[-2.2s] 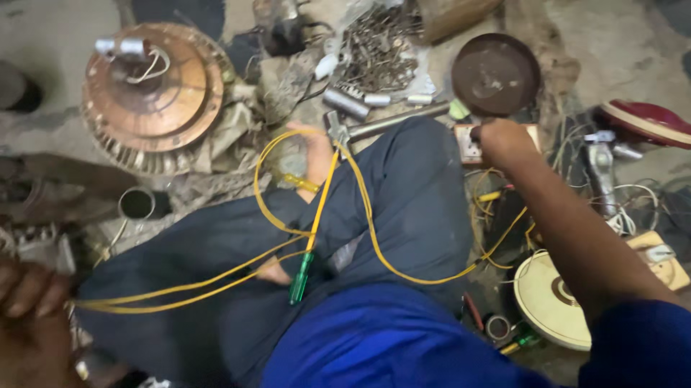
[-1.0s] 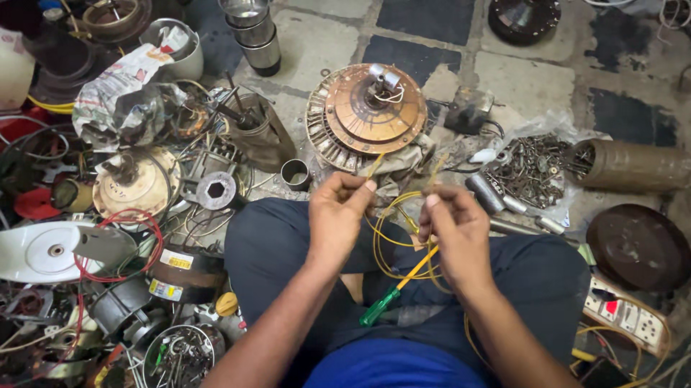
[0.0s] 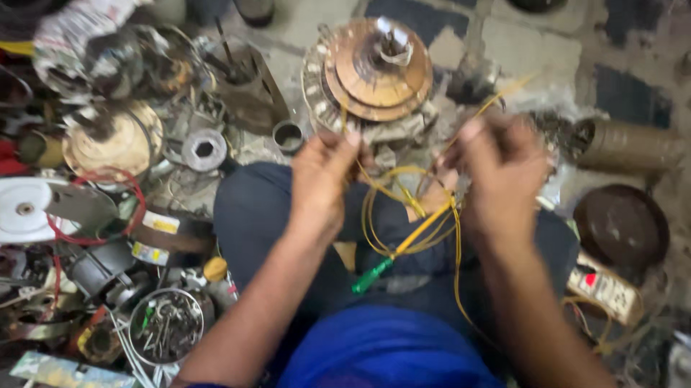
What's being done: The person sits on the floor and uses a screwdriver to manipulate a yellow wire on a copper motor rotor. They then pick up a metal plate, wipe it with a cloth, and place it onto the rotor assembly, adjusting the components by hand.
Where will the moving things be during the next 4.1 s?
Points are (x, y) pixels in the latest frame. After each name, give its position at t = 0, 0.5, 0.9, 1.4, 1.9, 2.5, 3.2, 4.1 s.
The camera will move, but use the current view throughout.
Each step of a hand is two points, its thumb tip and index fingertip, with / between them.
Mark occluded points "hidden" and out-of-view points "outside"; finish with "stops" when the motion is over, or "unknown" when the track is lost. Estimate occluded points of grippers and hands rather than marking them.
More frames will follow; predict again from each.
yellow twin wire: (408, 205) (408, 222) (381, 197) (375, 195) (380, 200) (365, 195) (356, 199) (370, 194)
long yellow screwdriver with green handle: (408, 241) (408, 241) (408, 241) (414, 242) (600, 138) (392, 186) (365, 168) (381, 178)
left hand: (354, 137)/(353, 143) (389, 93)/(385, 101) (286, 89)/(280, 95) (301, 96)/(299, 100) (303, 105)/(307, 110) (328, 110)/(329, 114) (343, 128)/(346, 133) (307, 105)/(308, 109)
right hand: (469, 131)/(468, 132) (411, 106)/(410, 101) (492, 144)/(489, 135) (444, 193)/(457, 186) (631, 103)/(672, 73) (380, 146)/(381, 145) (354, 138)/(353, 141) (405, 109)/(390, 119)

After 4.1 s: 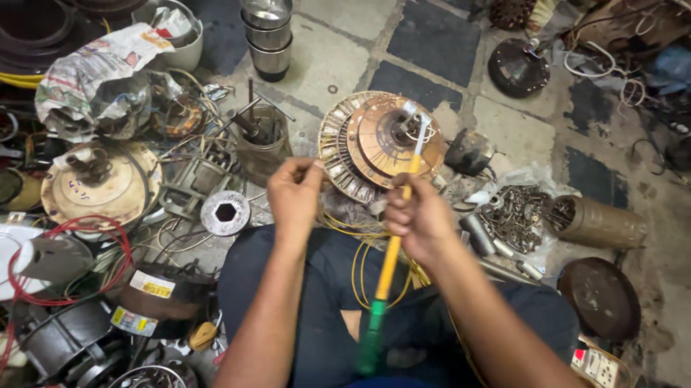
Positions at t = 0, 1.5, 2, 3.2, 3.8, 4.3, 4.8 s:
yellow twin wire: (373, 250) (365, 260) (372, 246) (413, 238) (412, 241) stops
long yellow screwdriver with green handle: (396, 237) (428, 221) (446, 189) (501, 179) (495, 177) (493, 178) (490, 181)
copper fan motor with capacitor: (396, 138) (380, 147) (394, 143) (457, 119) (450, 117) stops
left hand: (319, 162)/(319, 165) (318, 173)/(315, 174) (334, 176)/(330, 176) (444, 143)/(438, 139) stops
right hand: (411, 175)/(398, 183) (413, 158)/(401, 170) (432, 153)/(424, 168) (492, 143)/(481, 158) (488, 141)/(477, 155) (487, 142)/(476, 158) (484, 145)/(474, 160)

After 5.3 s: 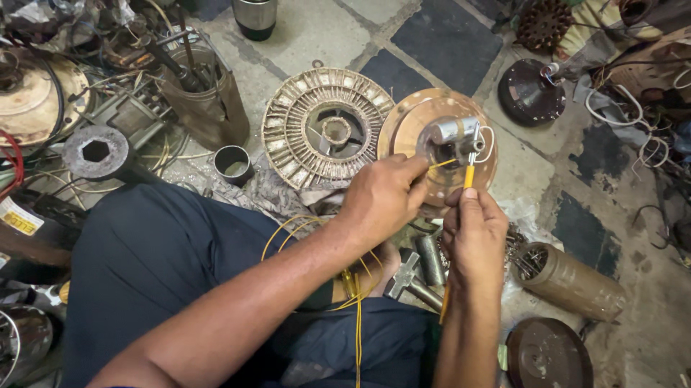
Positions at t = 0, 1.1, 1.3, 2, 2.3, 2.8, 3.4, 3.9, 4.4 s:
yellow twin wire: (349, 278) (385, 286) (387, 288) (378, 287) stops
long yellow screwdriver with green handle: (457, 239) (457, 260) (457, 264) (453, 256) stops
copper fan motor with capacitor: (437, 150) (447, 166) (449, 167) (446, 174) (443, 176) (442, 176) stops
left hand: (425, 183)/(422, 170) (424, 189)/(425, 182) (425, 190)/(424, 183) (424, 191)/(420, 186) (423, 191)/(421, 185) (421, 193)/(420, 186) (419, 192)/(417, 187) stops
right hand: (470, 190)/(453, 204) (463, 205)/(444, 215) (466, 205)/(446, 213) (464, 208)/(446, 223) stops

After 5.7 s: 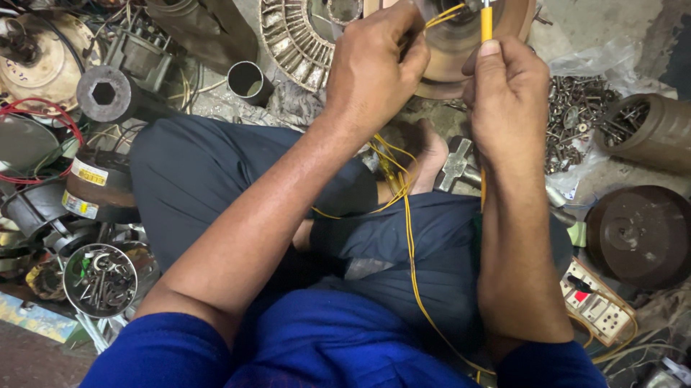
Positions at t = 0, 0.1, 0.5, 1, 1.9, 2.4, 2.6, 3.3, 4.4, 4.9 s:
copper fan motor with capacitor: (451, 27) (452, 26) (451, 28) (453, 28) (455, 26) outside outside outside outside outside
left hand: (423, 39)/(416, 28) (423, 38)/(416, 28) (423, 39)/(415, 30) (427, 38)/(420, 28) (427, 35)/(419, 27) (426, 27)/(421, 10) (433, 30)/(425, 18) (428, 28)/(425, 15) (420, 29)/(420, 10) (419, 28)/(418, 9)
right hand: (490, 41)/(469, 72) (490, 42)/(469, 72) (491, 43)/(470, 73) (494, 42)/(473, 72) (495, 40)/(473, 71) (497, 30)/(480, 63) (498, 33)/(478, 65) (493, 38)/(471, 69) stops

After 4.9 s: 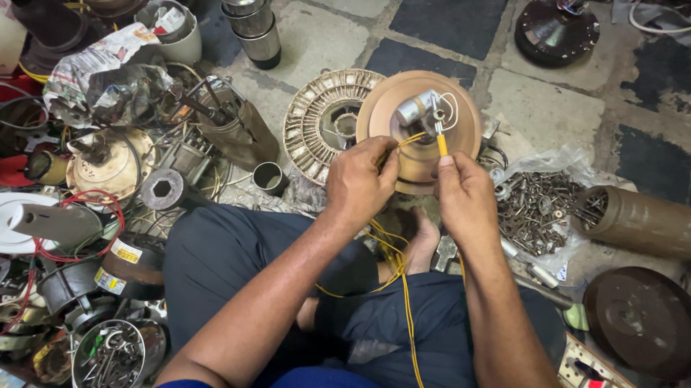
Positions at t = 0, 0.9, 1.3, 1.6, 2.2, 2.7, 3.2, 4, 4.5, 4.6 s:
yellow twin wire: (389, 254) (386, 256) (383, 254) (382, 253) (382, 254) (379, 240) (385, 237) (352, 245) (335, 241) (331, 241)
long yellow screwdriver with green handle: (453, 207) (450, 208) (452, 208) (453, 208) (451, 207) (451, 210) (450, 210) (437, 209) (425, 191) (422, 191)
copper fan motor with capacitor: (419, 130) (414, 133) (416, 132) (417, 132) (416, 131) (418, 132) (414, 131) (386, 143) (365, 135) (363, 136)
left hand: (395, 153)/(395, 143) (390, 155)/(391, 144) (380, 153)/(380, 144) (371, 155)/(368, 146) (383, 152)/(382, 144) (318, 115)/(321, 114) (338, 101)/(336, 98) (290, 140)/(290, 139) (291, 133)/(287, 133) (290, 131)/(288, 130)
right hand: (445, 158)/(436, 179) (441, 159)/(434, 180) (442, 158)/(435, 179) (444, 158)/(436, 178) (443, 157)/(434, 178) (441, 159)/(432, 179) (437, 160)/(431, 179) (419, 162)/(413, 180) (399, 153)/(397, 174) (395, 154)/(393, 173)

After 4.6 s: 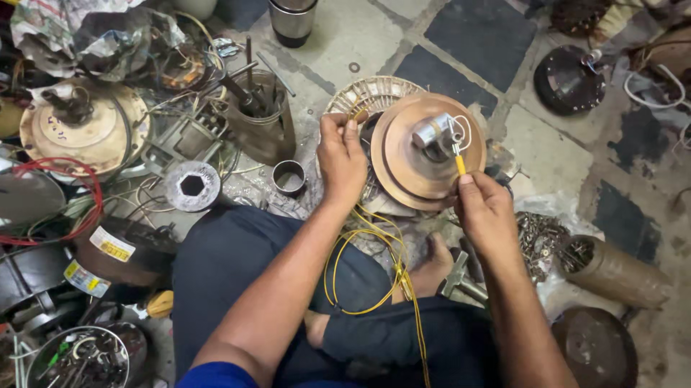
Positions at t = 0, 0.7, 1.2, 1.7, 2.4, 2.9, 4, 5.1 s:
yellow twin wire: (373, 250) (366, 246) (361, 250) (362, 251) (360, 247) (372, 260) (373, 282) (340, 263)
long yellow screwdriver with green handle: (483, 221) (490, 211) (478, 214) (480, 227) (443, 203) (460, 238) outside outside
copper fan motor with capacitor: (430, 150) (426, 145) (408, 145) (417, 149) (366, 138) (386, 151) (422, 158) (422, 158)
dark brown round metal plate: (595, 348) (595, 348) (595, 348) (595, 348) (595, 348) (595, 348) (595, 348) (577, 346)
left hand: (351, 123)/(347, 121) (358, 119)/(355, 120) (352, 122)/(351, 120) (349, 121)/(347, 120) (331, 106)/(330, 105) (334, 115)/(334, 114) (335, 167)/(325, 165) (278, 243)/(304, 235)
right hand: (464, 178)/(452, 195) (467, 162)/(455, 177) (462, 157)/(453, 172) (468, 165)/(456, 180) (418, 156)/(413, 164) (436, 187)/(437, 191) outside (576, 378)/outside

